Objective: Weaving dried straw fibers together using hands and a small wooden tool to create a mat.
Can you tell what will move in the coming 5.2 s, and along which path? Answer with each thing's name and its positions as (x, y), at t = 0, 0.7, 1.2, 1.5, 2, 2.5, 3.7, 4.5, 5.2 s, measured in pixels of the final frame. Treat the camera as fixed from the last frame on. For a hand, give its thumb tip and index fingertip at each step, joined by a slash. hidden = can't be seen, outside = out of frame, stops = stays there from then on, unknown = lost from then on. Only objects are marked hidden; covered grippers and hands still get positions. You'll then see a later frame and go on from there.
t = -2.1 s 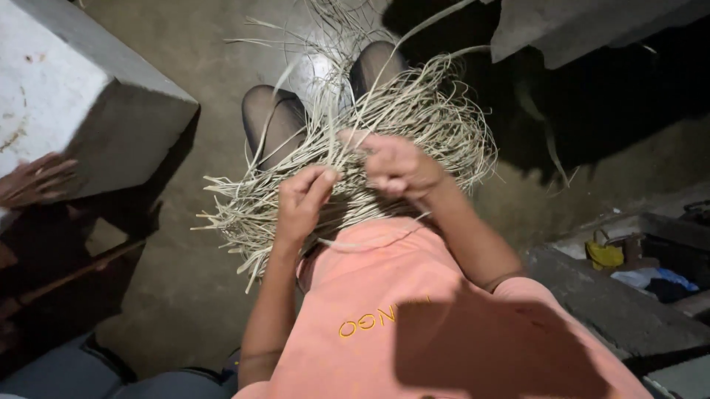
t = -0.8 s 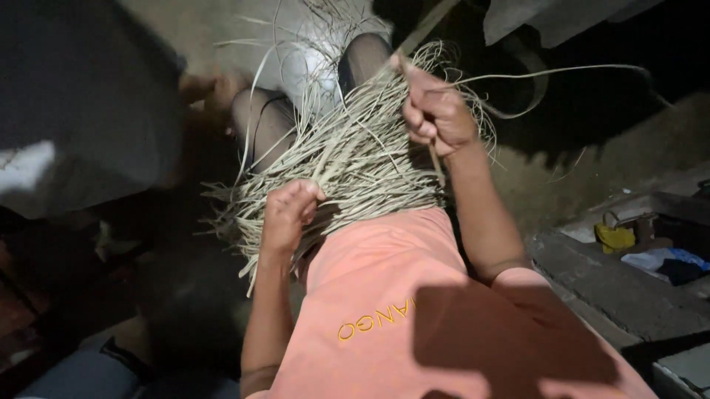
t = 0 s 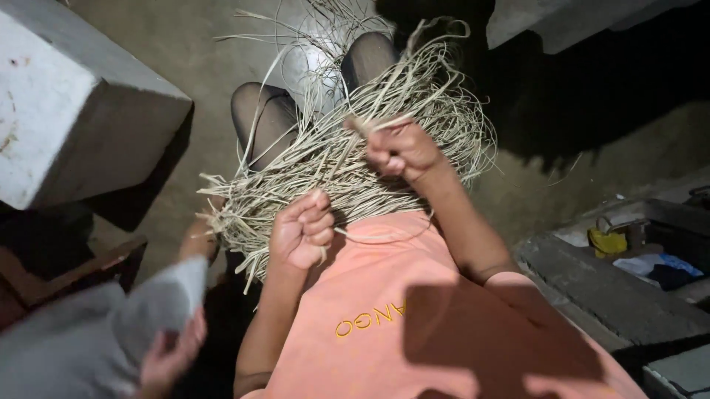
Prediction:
small flat wooden tool: (364, 130) (328, 174) (388, 166) (350, 184) (384, 149) (381, 168) (375, 176) (357, 182) (406, 135)
small bunch of straw strands: (338, 155) (332, 154) (338, 131) (341, 139) (323, 164) (358, 129) (350, 129) (339, 145) (343, 139)
left hand: (315, 194)/(317, 204) (314, 192)/(310, 201) (315, 183)/(324, 189) (315, 180)/(324, 190) (266, 222)/(272, 221) (336, 160)/(347, 161) (339, 160)/(349, 170) (318, 176)/(332, 186) (303, 199)/(315, 208)
right hand: (368, 138)/(357, 128) (340, 177)/(323, 169) (376, 134)/(348, 116) (334, 168)/(324, 170) (371, 125)/(361, 116) (369, 144)/(357, 132) (363, 153)/(348, 141) (351, 173)/(332, 159) (385, 110)/(389, 121)

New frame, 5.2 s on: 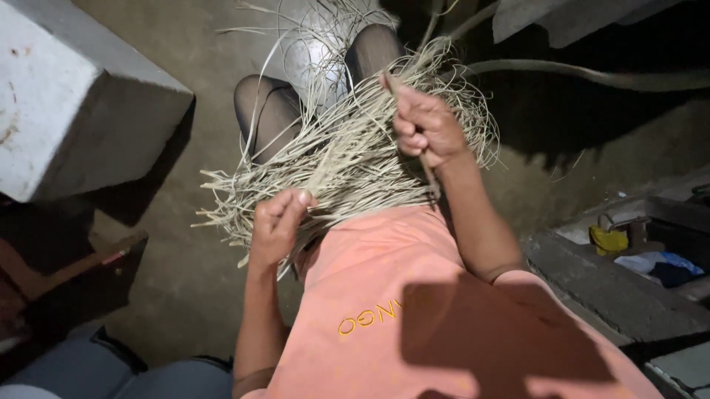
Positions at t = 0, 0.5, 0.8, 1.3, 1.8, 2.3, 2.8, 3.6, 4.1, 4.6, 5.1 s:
small flat wooden tool: (413, 135) (391, 149) (440, 131) (338, 185) (383, 156) (386, 141) (354, 185) (341, 175) (330, 183) (410, 141) (355, 177)
small bunch of straw strands: (349, 139) (350, 138) (299, 120) (356, 142) (340, 137) (340, 154) (334, 142) (329, 144) (333, 151) (345, 133) (330, 148)
left hand: (308, 197)/(320, 207) (315, 183)/(326, 192) (287, 167)/(295, 170) (318, 191)/(322, 198) (303, 191)/(305, 201) (300, 204)/(304, 213) (323, 176)/(330, 184) (306, 177)/(308, 182) (310, 187)/(310, 195) (311, 196)/(319, 203) (312, 180)/(319, 191)
right hand: (392, 110)/(396, 121) (378, 127)/(372, 124) (439, 117)/(417, 73) (348, 187)/(323, 173) (374, 142)/(352, 122) (374, 122)/(377, 135) (336, 168)/(330, 176) (354, 180)/(320, 138) (339, 186)/(306, 168) (399, 111)/(379, 82) (335, 155)/(325, 159)

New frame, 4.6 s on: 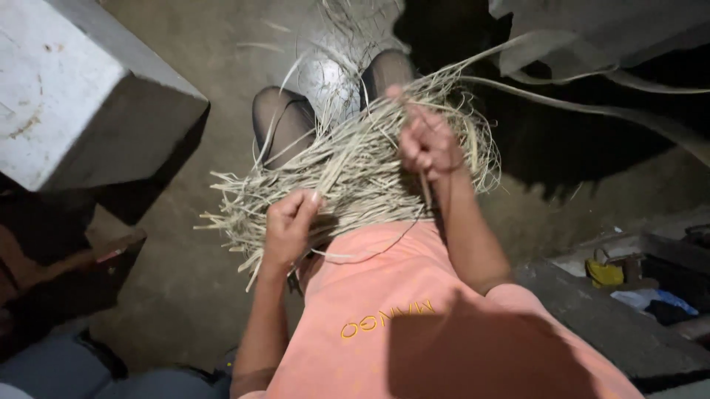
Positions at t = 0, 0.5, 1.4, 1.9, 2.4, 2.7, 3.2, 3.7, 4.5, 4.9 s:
small flat wooden tool: (417, 153) (362, 185) (376, 173) (380, 176) (378, 176) (390, 170) (375, 191) (393, 166) (365, 194) (388, 166)
small bunch of straw strands: (355, 142) (341, 155) (343, 158) (336, 159) (357, 145) (355, 156) (343, 141) (353, 143) (343, 155) (353, 158)
left hand: (319, 200)/(326, 208) (322, 185)/(328, 196) (318, 192)/(321, 210) (321, 201)/(309, 181) (346, 167)/(343, 187) (337, 185)/(342, 200) (333, 162)/(348, 170) (335, 176)/(345, 187) (329, 175)/(339, 188) (330, 193)/(336, 207)
right hand: (409, 124)/(390, 95) (344, 162)/(334, 165) (359, 152)/(360, 158) (363, 148)/(351, 141) (363, 159)/(355, 151) (374, 146)/(368, 140) (355, 167)/(340, 147) (373, 139)/(363, 130) (348, 179)/(343, 178) (370, 143)/(368, 144)

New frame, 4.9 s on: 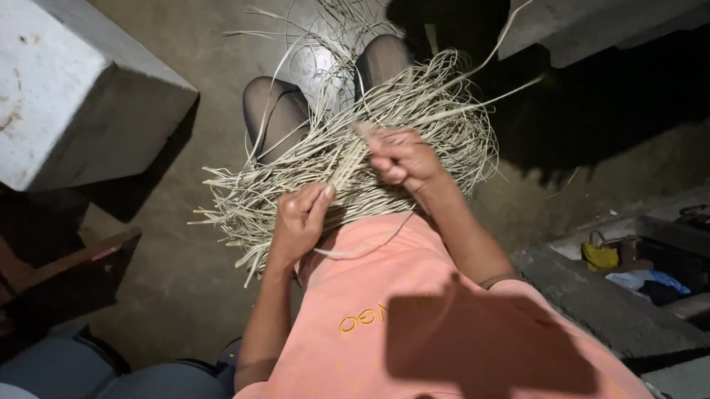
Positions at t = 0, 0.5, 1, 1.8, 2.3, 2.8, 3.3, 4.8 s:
small flat wooden tool: (388, 162) (391, 184) (430, 140) (381, 159) (350, 189) (421, 138) (372, 187) (397, 182)
small bunch of straw strands: (353, 153) (353, 141) (364, 148) (348, 153) (342, 153) (356, 164) (342, 132) (337, 132)
left hand: (329, 189)/(335, 203) (334, 171)/(345, 182) (316, 198)/(323, 207) (323, 194)/(324, 202) (324, 188)/(319, 194) (310, 215)/(310, 225) (332, 163)/(337, 169) (319, 158)/(327, 167)
right hand: (371, 138)/(368, 138) (377, 155)/(361, 148) (415, 106)/(409, 96) (373, 146)/(371, 152) (352, 190)/(324, 175) (416, 118)/(411, 112) (356, 166)/(333, 151) (383, 155)/(355, 130)

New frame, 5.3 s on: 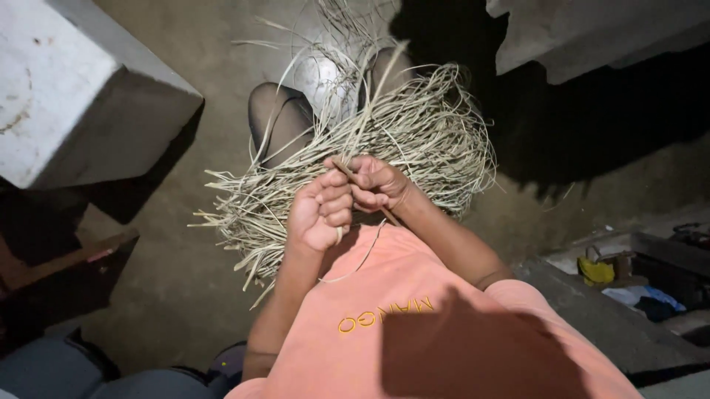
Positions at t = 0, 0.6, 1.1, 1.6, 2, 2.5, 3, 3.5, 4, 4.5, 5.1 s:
small flat wooden tool: (365, 191) (361, 191) (368, 184) (430, 135) (435, 164) (383, 195) (364, 163) (396, 120) (371, 157) (381, 140) (445, 102)
small bunch of straw strands: (349, 144) (339, 134) (367, 152) (385, 135) (382, 116) (371, 143) (356, 148) (343, 148) (356, 143) (354, 145) (366, 146)
left hand: (332, 175)/(328, 182) (329, 175)/(324, 178) (341, 171)/(341, 180) (346, 173)/(346, 187) (344, 164)/(352, 166) (359, 165)/(358, 179) (340, 168)/(341, 183) (299, 204)/(303, 197) (344, 173)/(340, 163) (343, 175)/(350, 188) (317, 221)/(326, 221)
right hand: (360, 177)/(339, 162) (349, 166)/(338, 171) (358, 170)/(348, 170) (421, 116)/(412, 118) (434, 126)/(416, 96) (374, 176)/(373, 175) (354, 155)/(353, 164) (387, 111)/(370, 96) (358, 142)/(363, 158) (368, 136)/(360, 124) (429, 88)/(430, 91)

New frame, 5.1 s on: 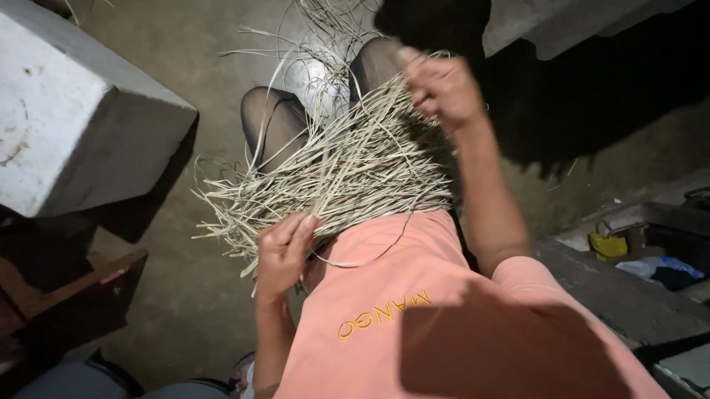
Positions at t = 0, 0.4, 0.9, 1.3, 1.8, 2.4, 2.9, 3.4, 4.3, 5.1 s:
small flat wooden tool: (430, 93) (401, 167) (365, 161) (409, 113) (406, 162) (373, 156) (426, 122) (350, 155) (345, 169) (437, 113)
small bunch of straw strands: (355, 144) (317, 142) (340, 160) (351, 152) (313, 150) (330, 156) (272, 162) (319, 168) (327, 140) (214, 97)
left hand: (311, 222)/(320, 221) (305, 179)/(318, 182) (329, 186)/(336, 199) (309, 219)/(318, 229) (299, 186)/(309, 191) (310, 201)/(316, 206) (270, 210)/(270, 214) (297, 210)/(303, 216) (281, 187)/(286, 182) (162, 178)/(166, 175)
right hand: (413, 80)/(414, 83) (390, 158)/(366, 135) (351, 151)/(337, 134) (396, 99)/(384, 82) (399, 164)/(377, 139) (359, 130)/(345, 113) (425, 97)/(408, 76) (337, 148)/(327, 147) (318, 152)/(314, 155) (421, 68)/(419, 60)

